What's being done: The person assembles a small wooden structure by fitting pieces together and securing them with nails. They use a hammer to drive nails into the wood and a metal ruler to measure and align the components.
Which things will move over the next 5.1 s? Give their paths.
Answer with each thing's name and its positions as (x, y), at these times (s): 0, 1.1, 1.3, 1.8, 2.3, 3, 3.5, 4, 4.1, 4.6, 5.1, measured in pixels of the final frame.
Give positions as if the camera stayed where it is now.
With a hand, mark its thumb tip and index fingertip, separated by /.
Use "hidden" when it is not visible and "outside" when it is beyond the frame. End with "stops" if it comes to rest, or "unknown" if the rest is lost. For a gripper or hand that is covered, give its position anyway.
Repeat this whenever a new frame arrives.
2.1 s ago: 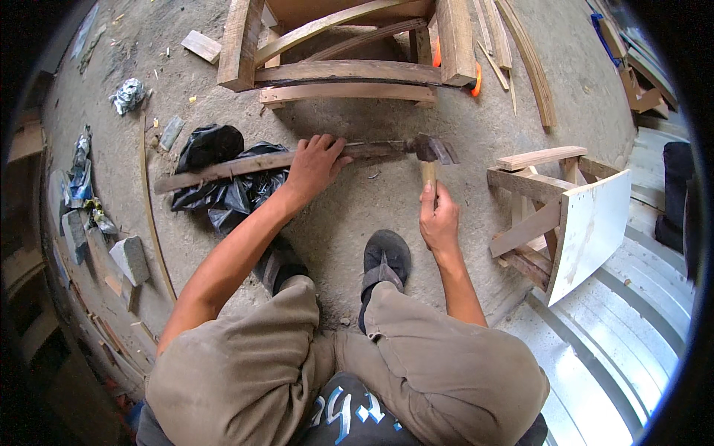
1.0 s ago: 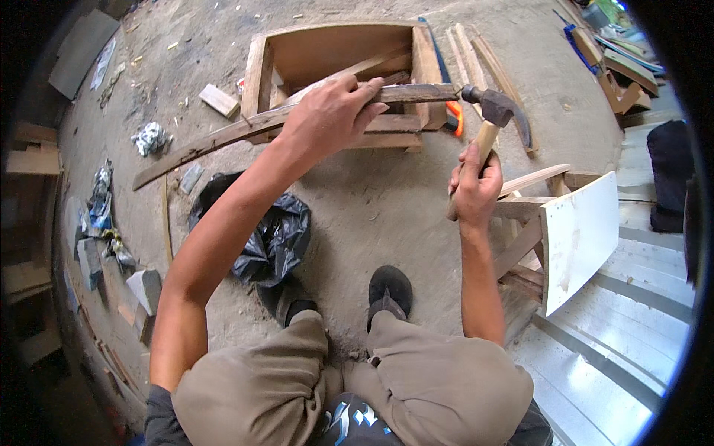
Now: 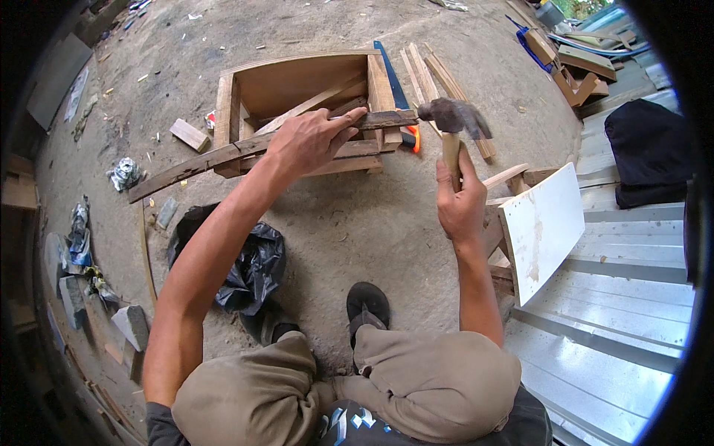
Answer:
long dark wooden strip: (271, 140) (268, 145) (269, 143) (271, 217) (253, 272) (258, 271) (266, 257) (263, 263) (260, 262) (266, 266) (254, 243)
claw hammer with wooden handle: (451, 145) (458, 151) (457, 167) (389, 225) (345, 279) (348, 269) (361, 245) (356, 261) (353, 260) (347, 254) (348, 237)
left hand: (353, 130)/(364, 106) (351, 130)/(361, 106) (353, 128)/(359, 110) (303, 181)/(309, 208) (278, 252)/(278, 262) (283, 254)/(282, 266) (274, 258)/(264, 265) (272, 262)/(257, 267) (271, 263)/(257, 268) (272, 266)/(258, 274) (259, 243)/(248, 257)
right hand: (448, 160)/(458, 144) (440, 164)/(448, 148) (440, 180)/(445, 167) (394, 240)/(402, 219) (353, 295)/(361, 300) (359, 286)/(361, 292) (376, 262)/(367, 268) (368, 278)/(356, 281) (364, 278)/(354, 282) (356, 275)/(351, 283) (360, 259)/(352, 267)

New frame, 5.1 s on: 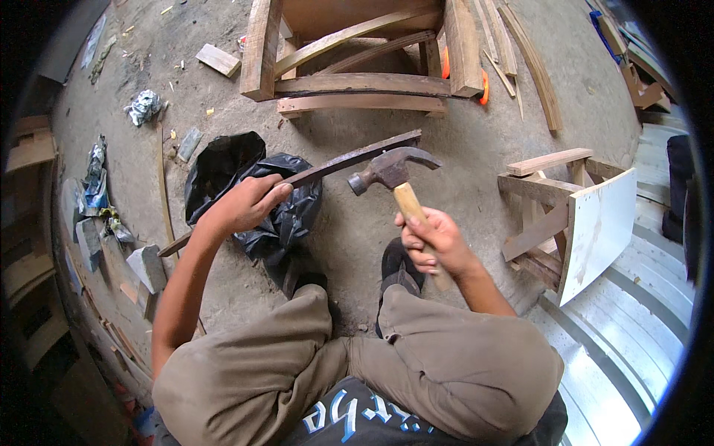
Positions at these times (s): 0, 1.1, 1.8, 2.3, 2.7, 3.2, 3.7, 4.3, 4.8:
long dark wooden strip: (284, 184) (305, 195) (321, 211) (326, 219) (322, 147) (355, 127) (322, 172) (297, 90) (306, 60)
claw hammer with wooden handle: (407, 198) (440, 194) (426, 209) stops
left hand: (290, 185)/(276, 199) (300, 191)/(301, 219) (317, 203)/(311, 238) (328, 208)/(311, 243) (310, 115)/(324, 176) (351, 97)/(372, 109) (343, 161)/(344, 165) (279, 109)/(287, 76) (275, 75)/(276, 48)
right hand: (409, 219)/(398, 226) (431, 205)/(441, 199) (428, 166)/(440, 148) (476, 151)/(462, 145) (394, 184)/(389, 178) (345, 217)/(345, 200) (460, 144)/(445, 135) (499, 84)/(492, 90) (474, 80)/(486, 64)

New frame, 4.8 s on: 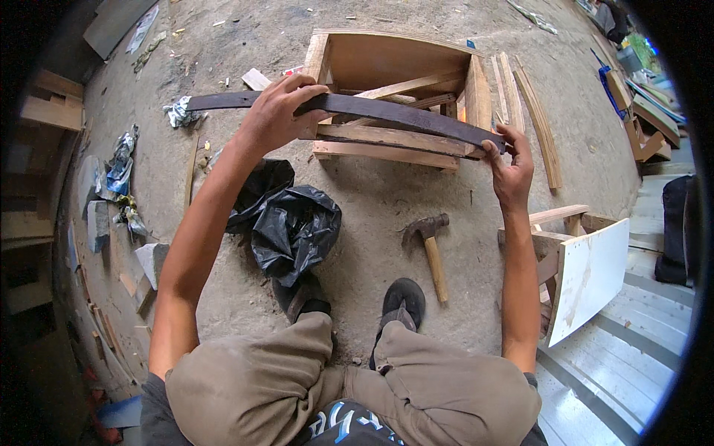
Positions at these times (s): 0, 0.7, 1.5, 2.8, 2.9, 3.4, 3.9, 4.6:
long dark wooden strip: (348, 105) (335, 98) (342, 42) (330, 128) (331, 131) (328, 143) (352, 150) (352, 144)
wooden stool with bare plywood top: (396, 94) (396, 94) (396, 94) (389, 143) (389, 144) stops
left hand: (319, 113)/(324, 88) (304, 107)/(298, 87) (331, 52)/(322, 35) (304, 143)/(289, 94) (307, 146)/(289, 99) (303, 155)/(285, 113) (291, 159)/(277, 116) (273, 151)/(273, 124)
right hand: (485, 139)/(496, 126) (493, 120)/(499, 110) (482, 65)/(485, 71) (514, 179)/(520, 155) (515, 184)/(521, 160) (512, 192)/(525, 170) (509, 188)/(520, 170) (487, 186)/(518, 172)

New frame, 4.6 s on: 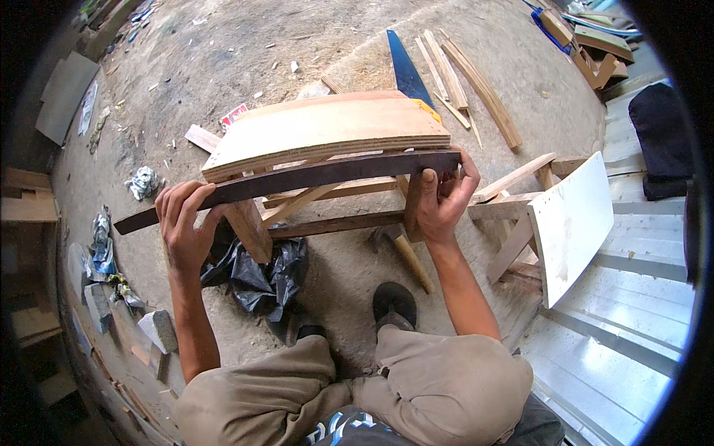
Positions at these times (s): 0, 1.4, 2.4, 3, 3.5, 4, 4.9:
long dark wooden strip: (281, 181) (238, 146) (248, 159) (252, 154) (249, 145) (231, 149) (253, 147)
wooden stool with bare plywood top: (329, 167) (319, 155) (330, 157) (326, 159) (323, 158) (305, 161) (326, 158)
left hand: (221, 206)/(210, 185) (212, 168)/(205, 141) (202, 188)/(200, 158) (203, 185)/(196, 158) (210, 172)/(204, 146) (218, 166)/(212, 137) (220, 175)/(220, 141)
right hand: (426, 175)/(458, 150) (398, 143)/(433, 116) (400, 150)/(447, 99) (408, 149)/(435, 102) (405, 141)/(435, 94) (409, 122)/(436, 92) (415, 130)/(434, 100)

